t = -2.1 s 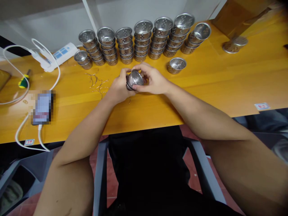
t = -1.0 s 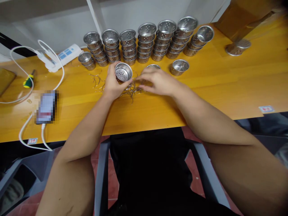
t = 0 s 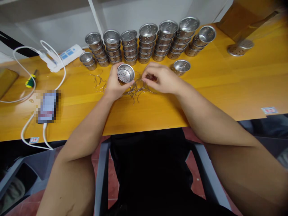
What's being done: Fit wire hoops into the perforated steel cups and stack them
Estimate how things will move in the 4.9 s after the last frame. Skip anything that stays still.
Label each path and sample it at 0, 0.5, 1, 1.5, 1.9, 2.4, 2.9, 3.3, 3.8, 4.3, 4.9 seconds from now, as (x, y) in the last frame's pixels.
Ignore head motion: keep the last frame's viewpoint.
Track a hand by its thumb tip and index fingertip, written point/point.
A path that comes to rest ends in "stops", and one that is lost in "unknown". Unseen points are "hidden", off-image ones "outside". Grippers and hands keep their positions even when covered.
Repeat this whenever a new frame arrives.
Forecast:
perforated steel cup: (126, 74) (133, 83) (135, 86) (132, 80) (134, 82) (134, 82) (135, 82) (134, 82) (134, 82) (136, 82) (132, 80)
thin wire hoop: (140, 80) (145, 69) (141, 77) (144, 68) (138, 76) (138, 77) (138, 77) (138, 78) (137, 76) (137, 79) (133, 80)
left hand: (134, 84)/(123, 64) (140, 96)/(135, 74) (142, 99)/(138, 79) (138, 93)/(131, 72) (140, 96)/(134, 75) (141, 96)/(135, 75) (142, 95)/(135, 75) (142, 95)/(134, 75) (142, 94)/(134, 74) (145, 95)/(137, 75) (142, 92)/(135, 78)
right hand: (139, 83)/(140, 82) (146, 66)/(143, 67) (138, 78)/(140, 81) (143, 69)/(142, 69) (136, 77)/(139, 77) (136, 79)/(139, 78) (137, 78)/(138, 78) (136, 78)/(138, 78) (136, 77)/(138, 78) (134, 78)/(138, 76) (135, 84)/(141, 82)

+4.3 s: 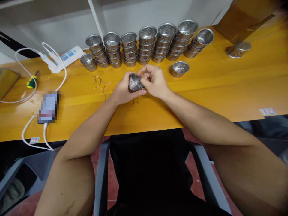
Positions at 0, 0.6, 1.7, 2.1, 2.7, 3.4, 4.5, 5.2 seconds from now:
perforated steel cup: (136, 83) (132, 82) (130, 79) (129, 78) (131, 79) (181, 60) (184, 64) (184, 64)
perforated steel cup: (154, 71) (154, 71) (154, 71) (154, 71) (154, 71) (154, 71) (150, 75) (127, 77)
thin wire hoop: (136, 80) (132, 82) (131, 79) (131, 79) (131, 81) (181, 57) (185, 61) (185, 61)
left hand: (145, 96)/(137, 76) (141, 93)/(135, 79) (137, 89)/(130, 71) (137, 90)/(130, 70) (137, 92)/(131, 70) (136, 87)/(133, 72) (136, 86)/(134, 73) (136, 85)/(125, 67)
right hand: (134, 80)/(137, 77) (135, 85)/(140, 83) (138, 79)/(135, 72) (136, 84)/(132, 80) (132, 91)/(131, 87) (180, 66)/(180, 65) (146, 81)/(153, 78) (140, 91)/(138, 88)

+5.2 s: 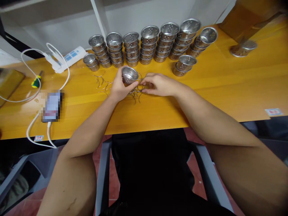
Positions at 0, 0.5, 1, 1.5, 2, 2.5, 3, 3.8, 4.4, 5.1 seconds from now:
perforated steel cup: (130, 76) (132, 77) (130, 76) (129, 73) (135, 80) (137, 80) (137, 80) (134, 81) (135, 81) (132, 79)
thin wire hoop: hidden (141, 88) (141, 79) (144, 67) (140, 74) (140, 75) (138, 77) (135, 82) (135, 82) (132, 81)
left hand: (138, 84)/(127, 67) (139, 87)/(131, 67) (139, 88)/(128, 66) (136, 83)/(127, 65) (141, 91)/(135, 71) (143, 93)/(136, 71) (144, 94)/(136, 72) (144, 92)/(137, 75) (144, 92)/(137, 75) (141, 89)/(133, 72)
right hand: (142, 91)/(140, 87) (142, 88)/(140, 90) (141, 83)/(143, 82) (144, 69)/(144, 68) (137, 75)/(139, 75) (138, 75)/(138, 76) (137, 75)/(138, 73) (138, 85)/(142, 82) (138, 88)/(141, 85) (139, 86)/(137, 82)

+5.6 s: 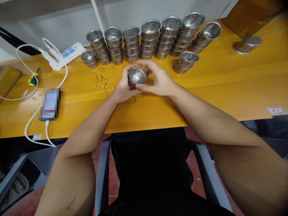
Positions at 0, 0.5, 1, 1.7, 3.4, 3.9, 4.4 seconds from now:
perforated steel cup: (137, 78) (198, 41) (193, 52) stops
perforated steel cup: (88, 57) (88, 57) (88, 57) (88, 57) hidden (87, 60) (101, 50)
perforated steel cup: (92, 64) (92, 64) (92, 64) (92, 64) hidden (96, 64) (99, 65)
thin wire hoop: (137, 77) (198, 38) (193, 50) stops
left hand: (143, 92)/(136, 67) (141, 89)/(138, 70) (141, 89)/(139, 73) (140, 86)/(138, 72) unknown
right hand: (135, 92)/(133, 66) (189, 51)/(196, 28) (183, 65)/(193, 43) unknown

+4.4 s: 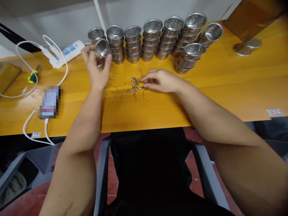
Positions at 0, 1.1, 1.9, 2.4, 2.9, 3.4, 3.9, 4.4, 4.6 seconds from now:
perforated steel cup: (102, 48) (130, 68) (129, 72) (134, 69) (137, 75) (139, 76) (139, 79) (136, 78) (137, 77)
thin wire hoop: (141, 83) (144, 68) (146, 62) (142, 65) (142, 68) (141, 72) (139, 76) (137, 77) (137, 77)
left hand: (107, 60)/(106, 58) (137, 79)/(128, 57) (139, 81)/(129, 63) (139, 81)/(132, 57) (142, 88)/(136, 65) (145, 92)/(138, 67) (148, 89)/(141, 73) (144, 90)/(139, 71) (144, 89)/(139, 71)
right hand: (142, 88)/(140, 84) (142, 73)/(145, 72) (148, 64)/(147, 65) (144, 68)/(140, 68) (141, 71)/(141, 69) (139, 70)/(143, 71) (139, 69)/(142, 73) (142, 81)/(144, 76) (140, 82)/(143, 77)

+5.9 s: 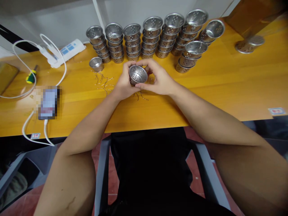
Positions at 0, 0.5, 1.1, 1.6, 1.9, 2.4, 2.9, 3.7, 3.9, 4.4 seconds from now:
perforated steel cup: (138, 75) (214, 26) (200, 42) stops
perforated steel cup: (96, 65) (96, 65) (96, 65) (97, 64) (102, 67) (104, 60) (127, 67) (129, 68) (128, 70) (128, 70)
thin wire hoop: (138, 74) (216, 21) (201, 39) stops
thin wire hoop: hidden hidden hidden hidden hidden (137, 83) (137, 84) (146, 67) (146, 66) (146, 64)
left hand: (143, 91)/(135, 64) (141, 86)/(135, 62) (141, 85)/(136, 64) (109, 64)/(102, 61) (110, 66)/(102, 69) (110, 65)/(102, 59) (134, 78)/(123, 53) (135, 77)/(124, 54) (136, 82)/(126, 59) (137, 81)/(126, 59)
right hand: (136, 91)/(133, 68) (202, 42)/(224, 5) (186, 62)/(206, 27) (149, 71)/(146, 64) (144, 87)/(139, 85) (141, 87)/(136, 86) (138, 85)/(138, 87) (149, 63)/(146, 62) (151, 61)/(150, 62) (149, 64)/(147, 65)

